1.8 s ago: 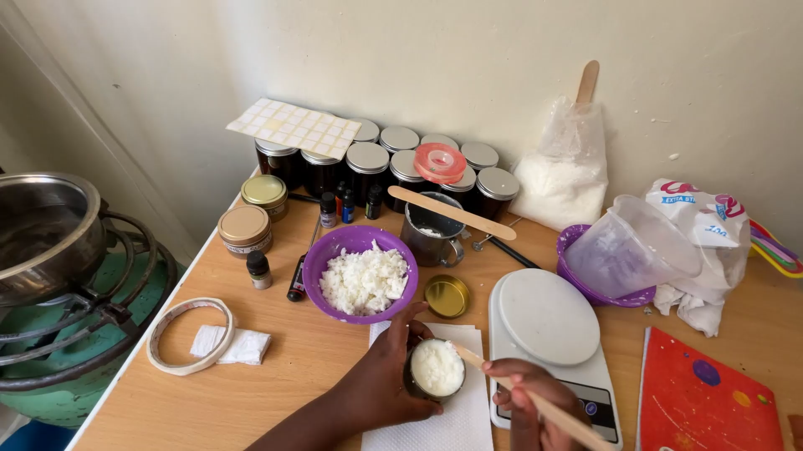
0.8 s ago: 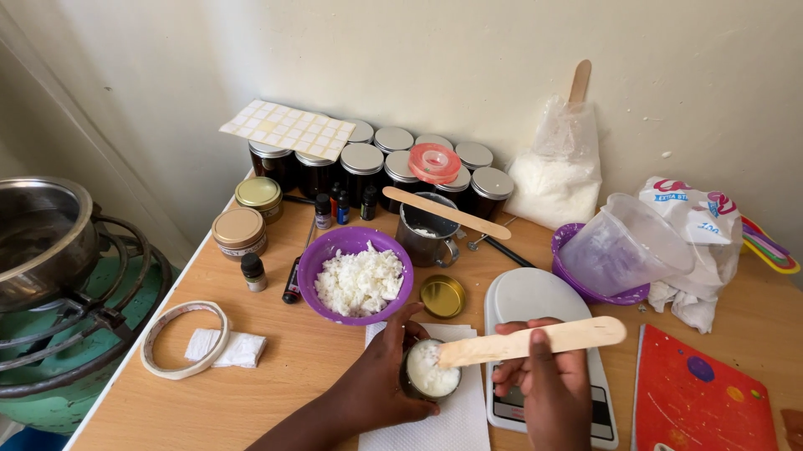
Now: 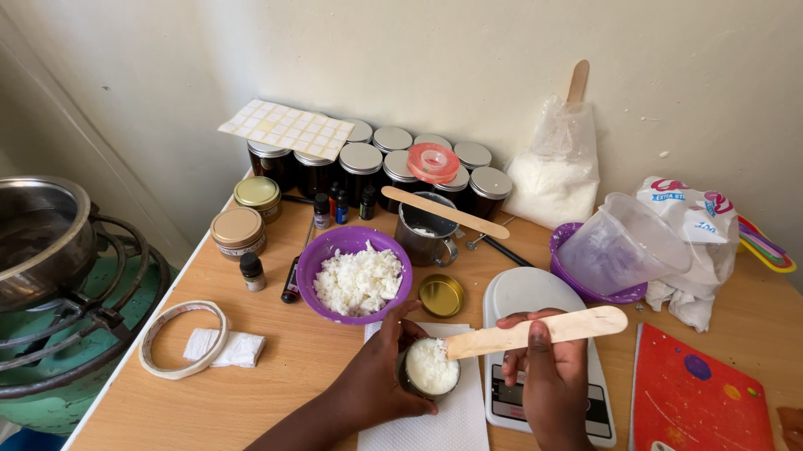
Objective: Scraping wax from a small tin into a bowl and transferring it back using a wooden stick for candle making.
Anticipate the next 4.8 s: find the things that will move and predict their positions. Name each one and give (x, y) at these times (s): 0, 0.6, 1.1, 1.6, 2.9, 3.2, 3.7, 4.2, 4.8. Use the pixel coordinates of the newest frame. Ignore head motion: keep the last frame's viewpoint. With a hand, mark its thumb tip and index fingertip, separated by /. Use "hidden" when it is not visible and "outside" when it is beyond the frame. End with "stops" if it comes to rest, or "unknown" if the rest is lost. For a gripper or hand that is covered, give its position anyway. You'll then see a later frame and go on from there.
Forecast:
wide wooden craft stick: (536, 333) (501, 336) (524, 334) (526, 334) (541, 333) (549, 352) (541, 333) (532, 329) (507, 335)
right hand: (538, 325)/(530, 325) (514, 323)/(504, 323) (536, 324)/(525, 323) (537, 323)/(527, 322) (548, 328)/(539, 321) (541, 348)/(545, 329) (539, 326)/(539, 324) (535, 321)/(533, 319) (517, 321)/(511, 321)

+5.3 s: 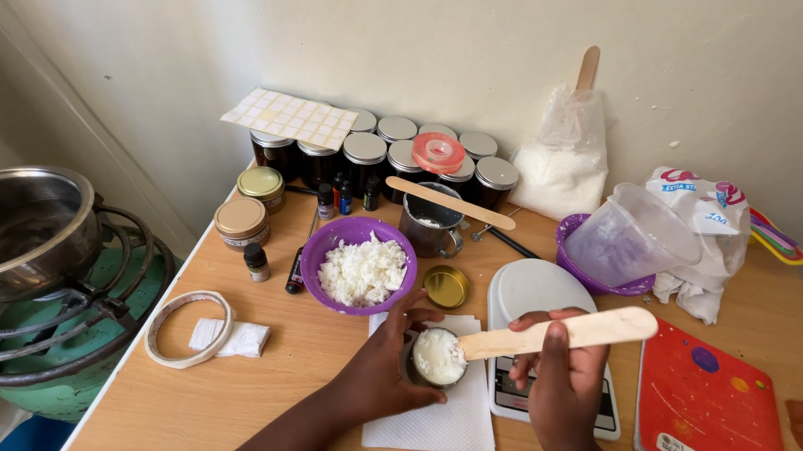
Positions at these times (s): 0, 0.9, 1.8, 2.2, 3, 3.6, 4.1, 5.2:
wide wooden craft stick: (556, 335) (519, 347) (547, 337) (564, 335) (522, 318) (555, 352) (549, 342) (564, 336)
left hand: (445, 405)/(425, 291) (437, 399)/(420, 286) (437, 399)/(429, 296) (435, 398)/(431, 297) (436, 401)/(430, 295) (438, 396)/(432, 299) (437, 397)/(433, 297) (426, 404)/(439, 301)
right hand: (557, 329)/(552, 322) (523, 351)/(507, 347) (544, 338)/(535, 323) (559, 330)/(557, 312) (531, 308)/(525, 307) (546, 351)/(538, 341) (542, 342)/(537, 332) (560, 334)/(558, 318)

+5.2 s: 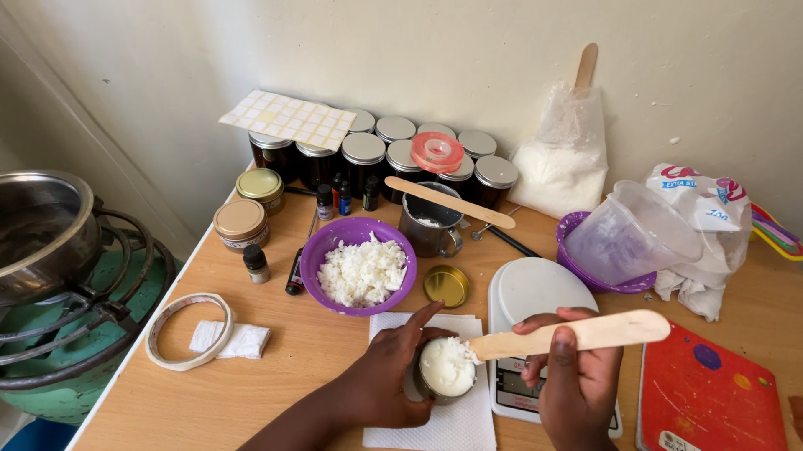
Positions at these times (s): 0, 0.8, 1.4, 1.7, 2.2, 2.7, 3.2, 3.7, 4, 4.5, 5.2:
wide wooden craft stick: (568, 336) (540, 321) (525, 328) (572, 348) (565, 338) (550, 325) (535, 314) (527, 315) (567, 334) (559, 334) (550, 318)
left hand: (429, 406)/(441, 301) (445, 420)/(435, 300) (443, 416)/(437, 300) (435, 408)/(439, 303) (438, 410)/(438, 300) (438, 408)/(440, 301) (438, 413)/(439, 299) (450, 428)/(434, 300) (433, 411)/(438, 300) (441, 410)/(435, 298) (442, 410)/(437, 303)
right hand: (564, 334)/(562, 318) (545, 311)/(537, 310) (536, 313)/(527, 314) (564, 346)/(559, 337) (560, 331)/(559, 326) (550, 316)/(546, 314) (540, 307)/(534, 304) (538, 307)/(528, 306) (563, 330)/(560, 322) (554, 330)/(555, 320) (557, 312)/(546, 309)

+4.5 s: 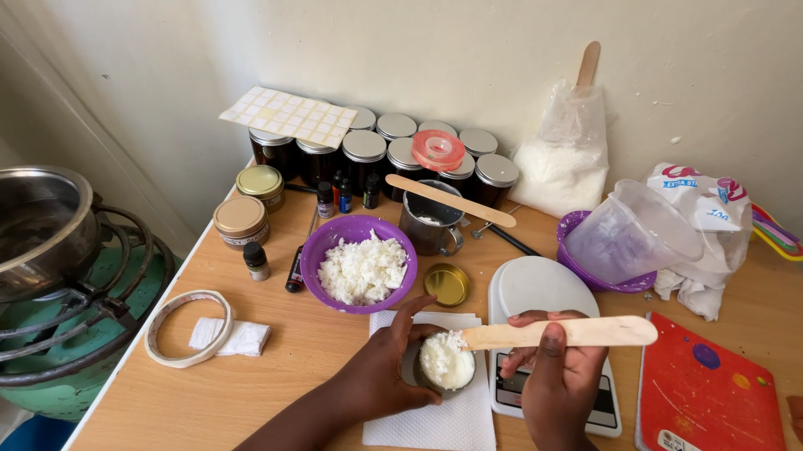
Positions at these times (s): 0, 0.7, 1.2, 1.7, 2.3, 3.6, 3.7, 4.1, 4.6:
wide wooden craft stick: (558, 333) (549, 318) (564, 331) (517, 314) (561, 340) (560, 330) (553, 325) (519, 322) (569, 333)
right hand: (554, 330)/(555, 320) (557, 312)/(546, 308) (558, 325)/(559, 322) (528, 302)/(516, 308) (550, 336)/(551, 329) (554, 323)/(553, 321) (552, 316)/(547, 318) (527, 309)/(519, 312) (557, 329)/(560, 317)

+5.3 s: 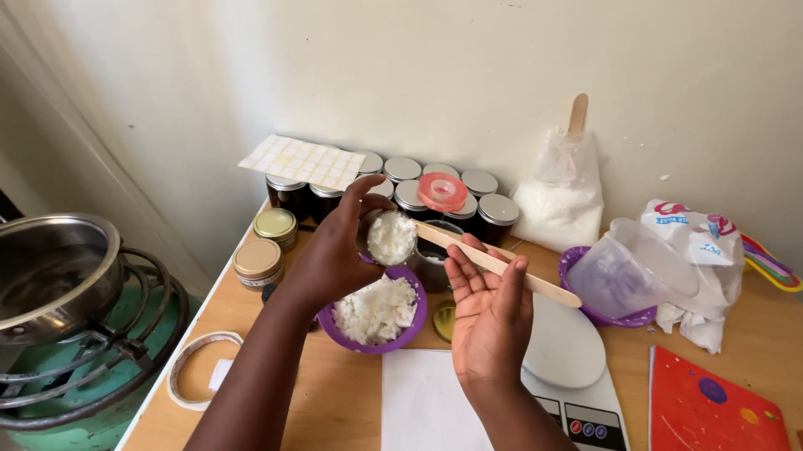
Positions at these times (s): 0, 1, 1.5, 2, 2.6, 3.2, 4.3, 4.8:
wide wooden craft stick: (497, 264) (458, 276) (465, 278) (470, 274) stops
left hand: (392, 269)/(385, 180) (355, 263)/(389, 205) (367, 261)/(397, 217) (373, 255)/(398, 217) (366, 258)/(395, 217) (369, 263)/(401, 219) (376, 258)/(396, 221) (366, 261)/(398, 220)
right hand: (525, 263)/(489, 253) (465, 276)/(451, 277) (463, 277)/(457, 275) (468, 271)/(457, 268) (485, 275)/(479, 273) (481, 277)/(479, 274) (455, 279)/(460, 274) (458, 270)/(456, 271)

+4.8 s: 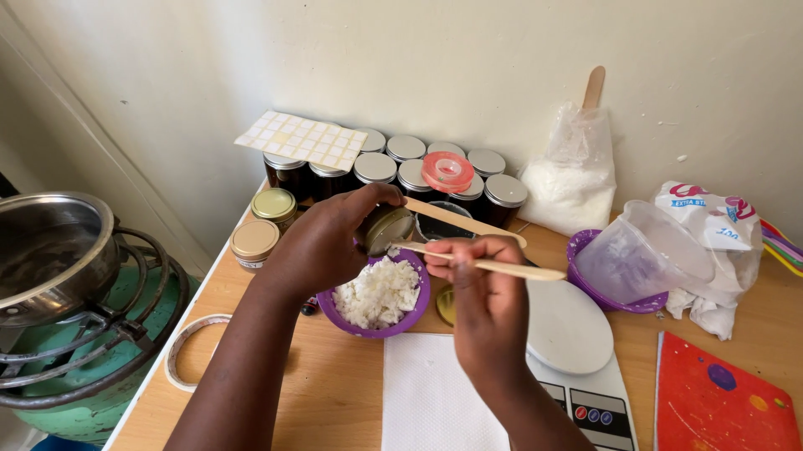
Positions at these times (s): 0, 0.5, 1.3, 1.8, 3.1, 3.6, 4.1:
small round metal tin of wax: (388, 232) (389, 229) (389, 229) (386, 228) (396, 229) (390, 226) (396, 216)
wide wooden craft stick: (478, 261) (517, 249) (487, 258) (469, 293) (491, 273) (492, 269) (467, 250)
left hand: (364, 246)/(398, 202) (375, 252)/(398, 199) (378, 246)/(401, 201) (376, 249)/(398, 198) (387, 251)/(408, 200) (376, 245)/(402, 197) (362, 239)/(401, 186)
right hand: (463, 257)/(461, 258) (543, 240)/(517, 239) (478, 254)/(478, 254) (450, 292)/(460, 285) (483, 275)/(482, 269) (468, 267)/(479, 262) (497, 238)/(484, 239)

